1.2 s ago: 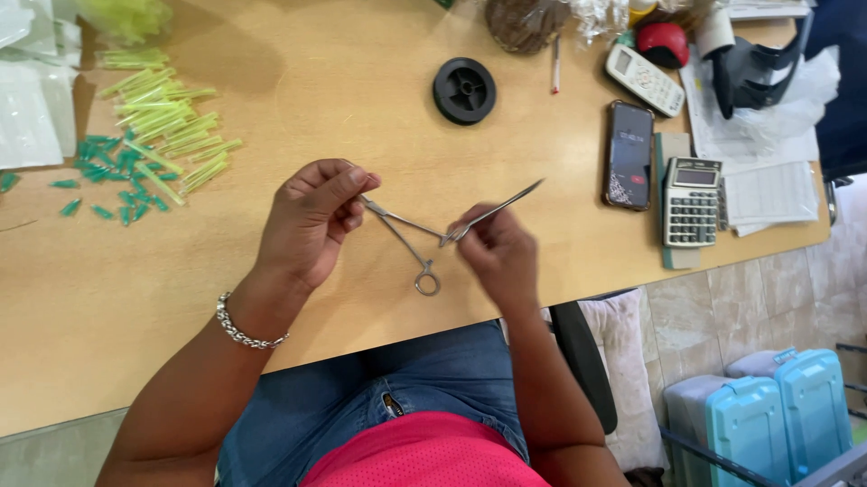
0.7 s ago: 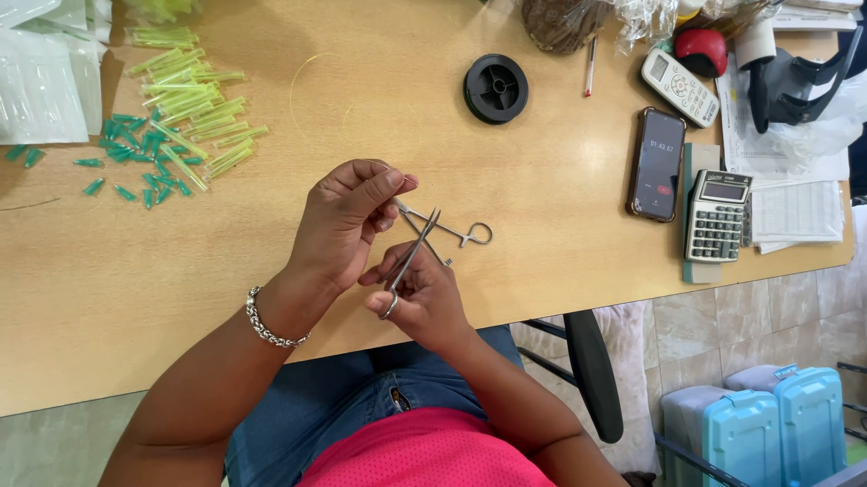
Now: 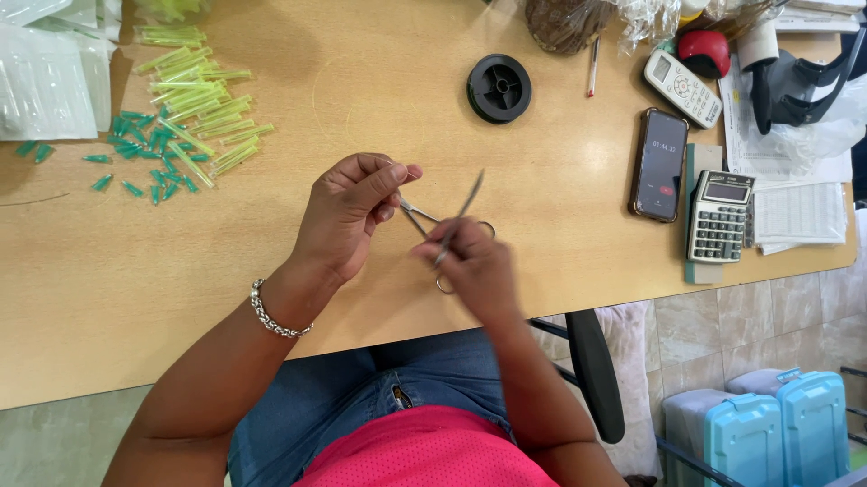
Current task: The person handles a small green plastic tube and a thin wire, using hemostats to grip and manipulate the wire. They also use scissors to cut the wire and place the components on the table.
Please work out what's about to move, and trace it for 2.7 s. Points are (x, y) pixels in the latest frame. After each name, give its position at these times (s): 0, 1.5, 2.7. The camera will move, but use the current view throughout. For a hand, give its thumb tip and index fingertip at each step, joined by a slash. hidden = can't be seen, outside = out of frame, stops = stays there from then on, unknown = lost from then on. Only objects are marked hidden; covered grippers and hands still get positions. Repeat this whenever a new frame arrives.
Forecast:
small steel scissors: (458, 221) (540, 178) (540, 178)
thin wire with small tube: (409, 172) (390, 160) (390, 159)
right hand: (422, 245)/(437, 237) (386, 140)/(381, 143) (389, 137)/(388, 148)

